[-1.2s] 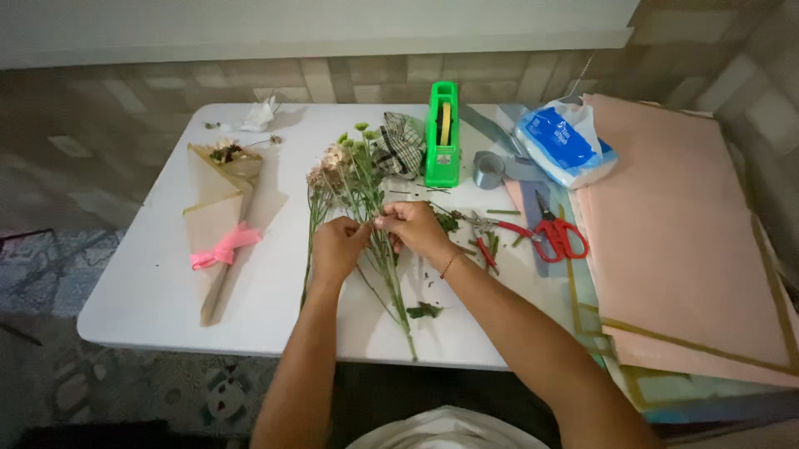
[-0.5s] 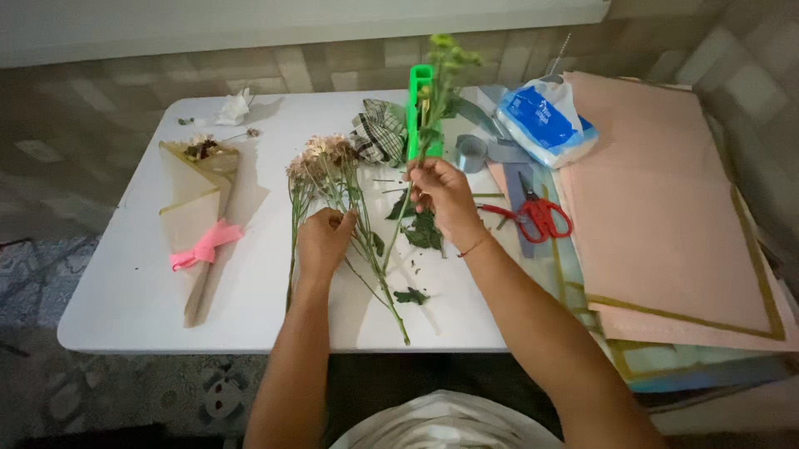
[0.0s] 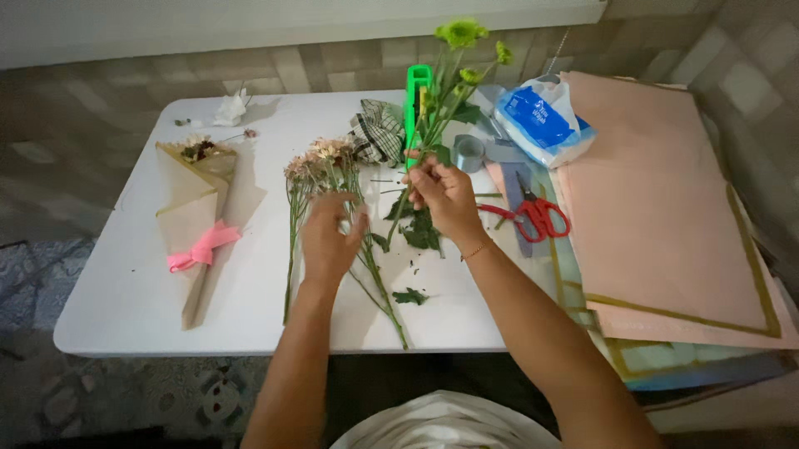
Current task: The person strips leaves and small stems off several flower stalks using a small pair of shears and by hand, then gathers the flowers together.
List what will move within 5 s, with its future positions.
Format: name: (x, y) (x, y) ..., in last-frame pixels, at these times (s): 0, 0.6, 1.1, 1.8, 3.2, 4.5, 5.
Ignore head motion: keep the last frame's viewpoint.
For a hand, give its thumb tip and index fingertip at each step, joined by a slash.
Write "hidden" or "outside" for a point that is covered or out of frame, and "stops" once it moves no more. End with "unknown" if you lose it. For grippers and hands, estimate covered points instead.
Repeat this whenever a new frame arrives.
green button flower stalk: (432, 135) (399, 139) (377, 141) (353, 199) (354, 190) (355, 179) (353, 177)
long cream flower stalk: (363, 243) (363, 243) (363, 243) (358, 247) (354, 222) stops
thin pink flower stalk: (293, 231) (293, 231) (293, 231) (293, 231) (293, 231) (321, 215) (331, 204)
left hand: (358, 207)/(351, 196) (386, 217)/(388, 213) (398, 224)/(390, 224) (353, 227)/(345, 232) (355, 237)/(352, 235) (331, 241)/(329, 243) (350, 239)/(344, 239)
right hand: (415, 172)/(410, 168) (392, 194)/(381, 173) (389, 195)/(379, 183) (370, 236)/(368, 234) (362, 239)/(362, 231) (360, 235)/(359, 227) (355, 237)/(355, 228)

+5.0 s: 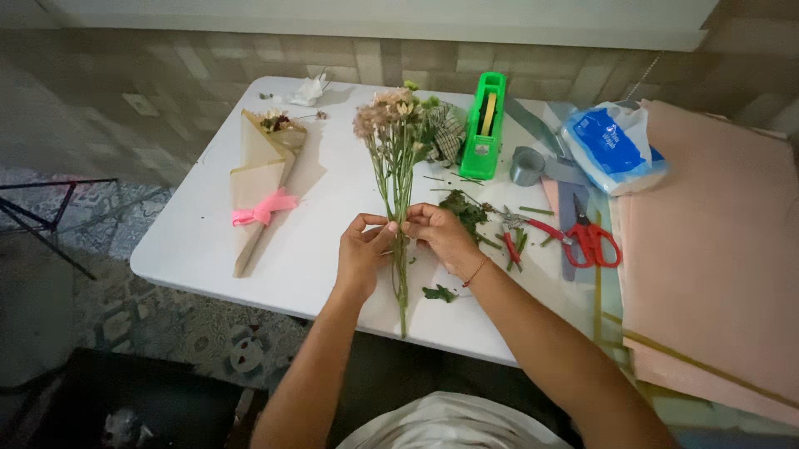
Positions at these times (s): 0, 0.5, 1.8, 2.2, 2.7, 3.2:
green button flower stalk: (408, 168) (409, 168) (408, 170) (393, 181) (387, 183) (357, 173)
long cream flower stalk: (399, 206) (399, 205) (395, 206) (379, 212) (373, 208) (339, 203)
thin pink flower stalk: (383, 187) (386, 187) (379, 190) (366, 191) (364, 188) (329, 177)
left hand: (394, 225)/(388, 225) (397, 223)/(391, 222) (387, 229)/(387, 223) (374, 236)/(372, 219) (366, 230)/(358, 218) (333, 223)/(323, 205)
right hand: (398, 225)/(400, 217) (397, 224)/(408, 201) (399, 224)/(399, 211) (399, 228)/(397, 215) (420, 226)/(413, 214) (394, 270)/(388, 241)

